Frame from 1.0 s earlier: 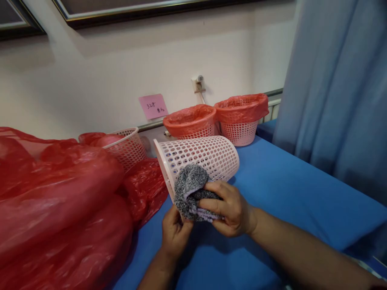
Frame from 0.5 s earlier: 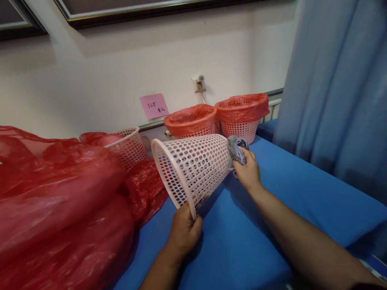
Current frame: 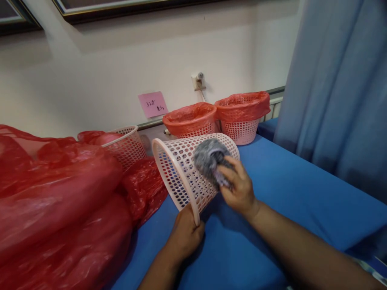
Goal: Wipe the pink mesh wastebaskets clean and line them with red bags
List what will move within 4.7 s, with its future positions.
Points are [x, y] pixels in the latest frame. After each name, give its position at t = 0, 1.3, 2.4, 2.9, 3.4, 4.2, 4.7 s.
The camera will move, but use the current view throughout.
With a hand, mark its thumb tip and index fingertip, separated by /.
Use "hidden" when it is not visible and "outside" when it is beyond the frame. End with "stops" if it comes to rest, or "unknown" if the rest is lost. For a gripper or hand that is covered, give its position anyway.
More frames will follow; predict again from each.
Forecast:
pink mesh wastebasket: [192, 169] [200, 163] [197, 160] [195, 168] [197, 160] [196, 162] [191, 171]
gray cleaning cloth: [212, 161] [191, 198] [197, 189] [243, 148] [200, 187] [203, 186] [240, 149]
left hand: [200, 224]/[215, 201] [196, 214]/[195, 204] [209, 216]/[212, 207] [196, 206]/[199, 197] [205, 217]/[213, 209] [211, 216]/[211, 203] [201, 209]/[204, 194]
right hand: [226, 182]/[217, 168] [213, 222]/[197, 213] [215, 220]/[199, 208] [244, 156]/[245, 143] [214, 215]/[201, 202] [217, 214]/[203, 202] [241, 158]/[242, 145]

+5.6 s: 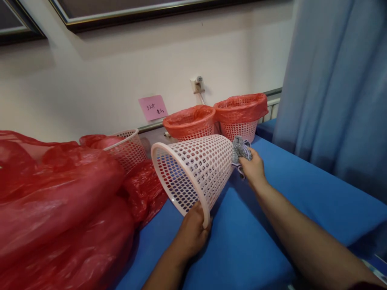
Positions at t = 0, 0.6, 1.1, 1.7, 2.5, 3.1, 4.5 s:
pink mesh wastebasket: [191, 172] [195, 171] [190, 171] [192, 170] [193, 170] [194, 170] [212, 158]
gray cleaning cloth: [241, 151] [212, 163] [212, 167] [241, 153] [194, 197] [215, 162] [201, 187]
left hand: [210, 218]/[219, 199] [202, 210]/[205, 198] [208, 216]/[216, 201] [206, 217]/[217, 193] unknown
right hand: [239, 157]/[241, 147] [224, 183]/[216, 167] [221, 190]/[214, 171] [239, 158]/[241, 149] [214, 217]/[200, 208] [225, 182]/[221, 164] [220, 211]/[210, 197]

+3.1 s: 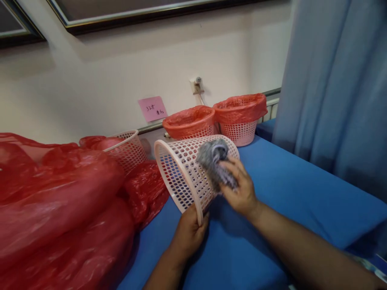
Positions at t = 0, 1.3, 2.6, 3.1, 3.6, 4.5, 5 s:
pink mesh wastebasket: [193, 171] [211, 158] [196, 169] [195, 168] [198, 164] [194, 168] [197, 161]
gray cleaning cloth: [215, 162] [200, 187] [222, 156] [233, 151] [199, 176] [241, 150] [198, 187]
left hand: [208, 214]/[215, 201] [208, 220]/[219, 209] [192, 218]/[205, 199] [193, 218]/[206, 200] [197, 214]/[206, 202] [196, 218]/[205, 202] [207, 211]/[203, 200]
right hand: [225, 182]/[220, 164] [220, 211]/[209, 197] [228, 170]/[225, 151] [236, 161]/[236, 146] [214, 196]/[205, 178] [240, 156]/[242, 146] [214, 211]/[198, 195]

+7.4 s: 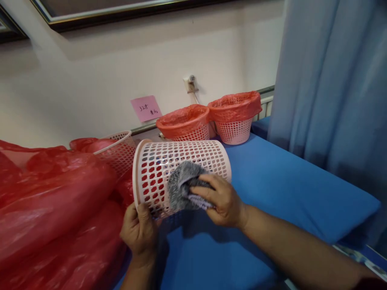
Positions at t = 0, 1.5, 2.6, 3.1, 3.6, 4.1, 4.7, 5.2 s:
pink mesh wastebasket: [179, 174] [167, 170] [165, 172] [177, 177] [175, 176] [177, 173] [175, 171] [174, 171]
gray cleaning cloth: [187, 185] [222, 166] [214, 174] [238, 163] [226, 186] [226, 184] [228, 167] [221, 170]
left hand: [143, 202]/[147, 202] [184, 178]/[183, 167] [193, 190]/[186, 169] [198, 197]/[193, 172] [202, 190]/[197, 167] [204, 188]/[200, 165] [207, 181]/[200, 161] [206, 179]/[200, 161]
right hand: [210, 199]/[195, 185] [222, 166]/[219, 161] [220, 186]/[213, 171] [239, 169]/[240, 156] [229, 185]/[226, 180] [228, 184]/[225, 177] [227, 182]/[227, 165] [223, 187]/[222, 166]

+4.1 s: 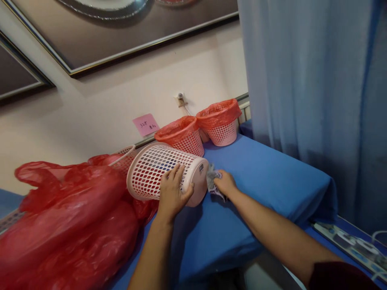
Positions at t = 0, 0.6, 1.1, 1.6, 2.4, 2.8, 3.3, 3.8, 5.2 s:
gray cleaning cloth: [213, 180] [212, 165] [206, 168] [199, 176] [208, 184] [206, 193] [205, 208] [209, 192] [207, 165]
left hand: [190, 183]/[186, 166] [192, 177]/[187, 163] [191, 176]/[187, 163] [184, 172]/[187, 163] [184, 174]/[186, 164] [183, 174]/[185, 164] [183, 174]/[185, 163] [183, 173]/[185, 163] [181, 178]/[183, 166]
right hand: [215, 180]/[212, 175] [212, 178]/[211, 164] [208, 182]/[206, 165] [205, 191]/[200, 174] [212, 188]/[209, 180] [210, 196]/[206, 193] [209, 207]/[203, 203] [209, 192]/[206, 187] [208, 179]/[203, 165]

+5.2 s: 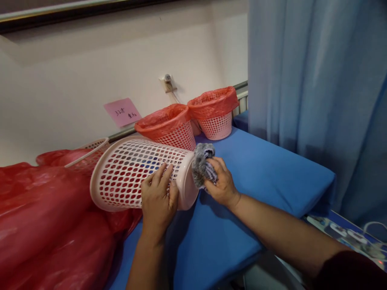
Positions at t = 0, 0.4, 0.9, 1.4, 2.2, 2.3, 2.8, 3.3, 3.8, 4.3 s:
gray cleaning cloth: [204, 164] [201, 191] [198, 204] [199, 187] [210, 158] [201, 155] [202, 157] [202, 162] [199, 190] [201, 175]
left hand: [172, 182]/[175, 166] [173, 182]/[174, 167] [171, 182]/[174, 167] [173, 182]/[173, 168] [183, 185]/[172, 169] stops
right hand: [205, 181]/[199, 164] [209, 194]/[201, 190] [206, 210]/[194, 206] [207, 199]/[199, 193] [209, 163]/[208, 151] [204, 164]/[205, 150] [202, 169]/[202, 152] [201, 175]/[199, 160] [208, 192]/[197, 187] [207, 178]/[203, 169]

